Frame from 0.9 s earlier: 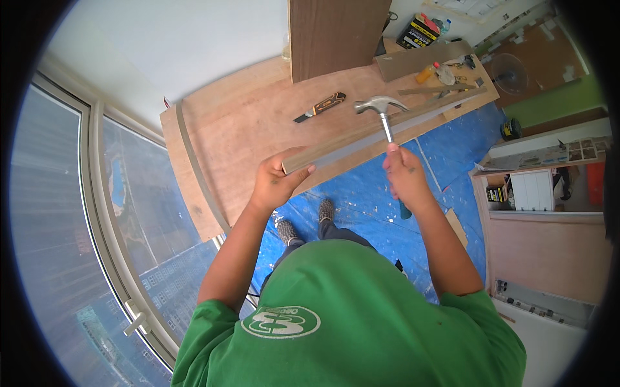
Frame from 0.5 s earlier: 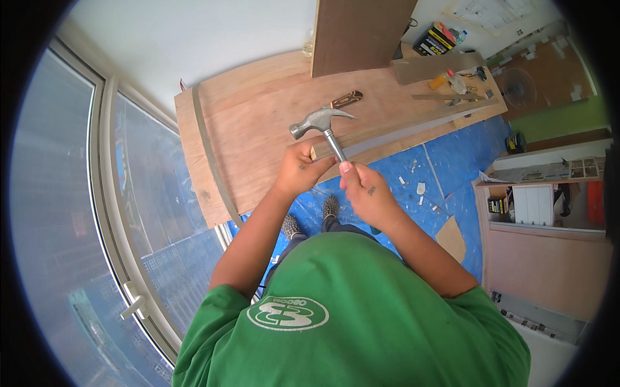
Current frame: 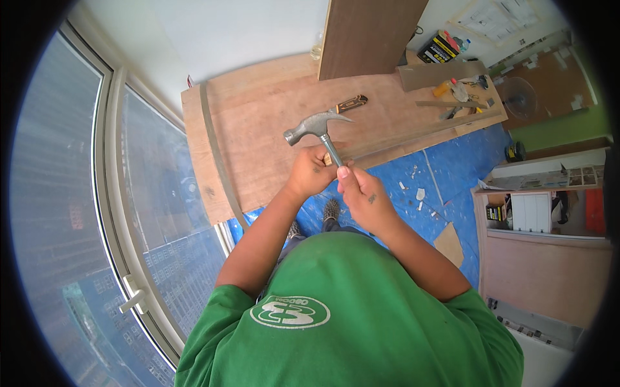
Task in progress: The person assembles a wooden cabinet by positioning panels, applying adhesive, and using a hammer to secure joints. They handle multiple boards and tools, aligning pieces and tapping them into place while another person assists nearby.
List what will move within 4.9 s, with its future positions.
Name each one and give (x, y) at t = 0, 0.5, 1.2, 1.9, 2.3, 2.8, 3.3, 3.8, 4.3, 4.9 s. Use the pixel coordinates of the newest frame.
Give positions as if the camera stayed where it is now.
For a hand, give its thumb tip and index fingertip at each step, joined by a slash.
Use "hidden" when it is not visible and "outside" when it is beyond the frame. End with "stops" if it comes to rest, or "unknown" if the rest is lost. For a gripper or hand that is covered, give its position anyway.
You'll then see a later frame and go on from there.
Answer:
steel claw hammer: (329, 146) (334, 152) (347, 150) (445, 124) (448, 124) (486, 113) (492, 107) (482, 108) (477, 109) (443, 111)
long wood-edged panel with white face: (412, 134) (419, 137) (424, 141) (453, 139) (443, 131) (444, 123) (442, 121) (436, 126) (438, 126) (431, 126)
left hand: (347, 164)/(347, 148) (344, 165)/(347, 148) (346, 172)/(346, 154) (401, 179)/(394, 136) (405, 140)/(390, 135) (396, 141)/(383, 134) (394, 135)/(377, 130) (389, 143)/(379, 134) (398, 138)/(385, 130) (405, 135)/(389, 130)
right hand: (339, 170)/(341, 189) (344, 169)/(342, 183) (361, 175)/(357, 191) (448, 137)/(439, 157) (452, 137)/(445, 154) (488, 122)/(482, 135) (496, 115)/(487, 125) (487, 117)/(477, 128) (481, 116)/(472, 128) (448, 125)/(442, 143)

